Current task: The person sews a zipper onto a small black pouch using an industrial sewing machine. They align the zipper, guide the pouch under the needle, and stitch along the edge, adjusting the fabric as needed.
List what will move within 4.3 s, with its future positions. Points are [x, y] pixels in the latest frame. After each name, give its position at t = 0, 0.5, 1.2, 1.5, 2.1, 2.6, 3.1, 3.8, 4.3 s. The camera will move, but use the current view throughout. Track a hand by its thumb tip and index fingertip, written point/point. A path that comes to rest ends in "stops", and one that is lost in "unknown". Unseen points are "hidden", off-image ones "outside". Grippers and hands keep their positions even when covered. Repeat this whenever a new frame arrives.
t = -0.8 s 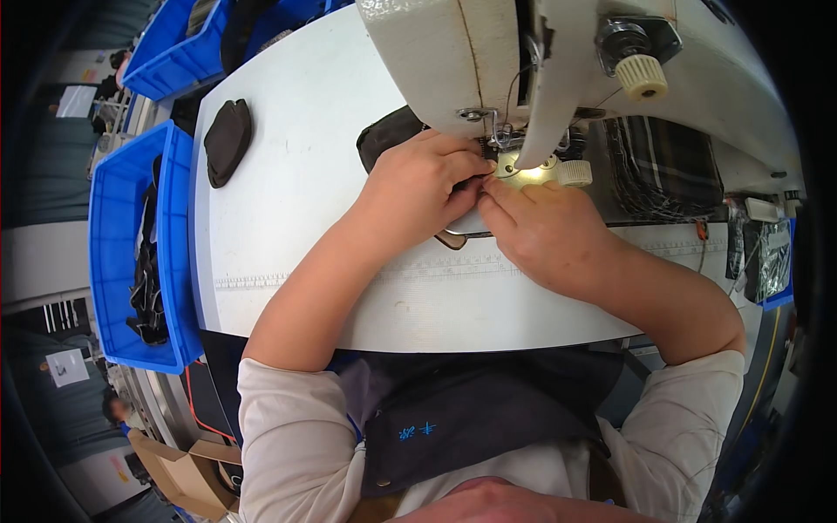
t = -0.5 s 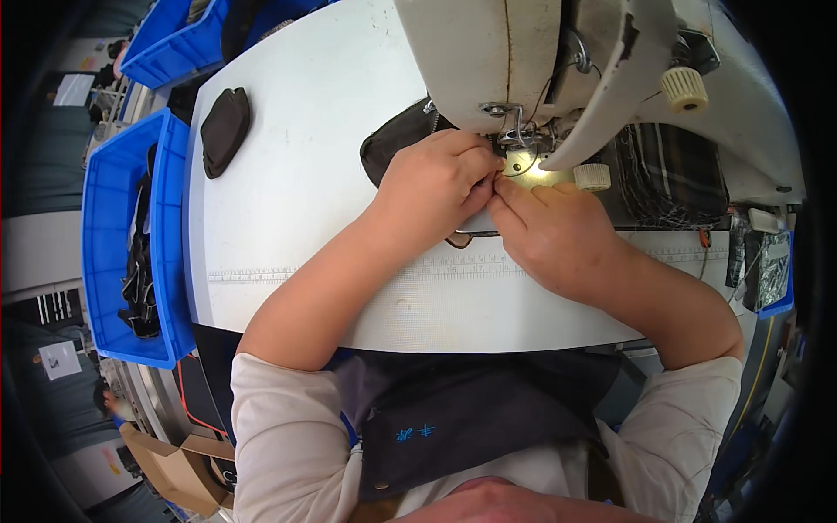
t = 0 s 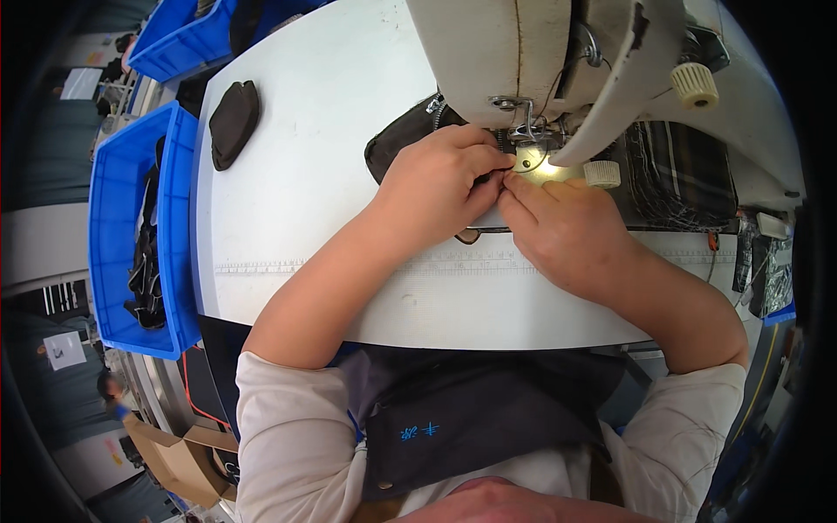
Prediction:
small black zippered pouch: [433, 149] [432, 149] [436, 156] [440, 166] [454, 177] [460, 183] [467, 192] [469, 179] [462, 172]
left hand: [492, 181]/[504, 164] [492, 177]/[498, 157] [493, 184]/[499, 159] [497, 189]/[501, 163] [494, 172]/[502, 158] [496, 164]/[498, 155] [491, 187]/[500, 166] [494, 188]/[499, 160] [493, 209]/[504, 180]
right hand: [526, 222]/[520, 205] [531, 209]/[521, 192] [531, 211]/[525, 195] [535, 211]/[526, 195] [536, 212]/[523, 193] [520, 230]/[515, 222] [527, 233]/[527, 229] [530, 212]/[534, 216] [532, 213]/[529, 203]

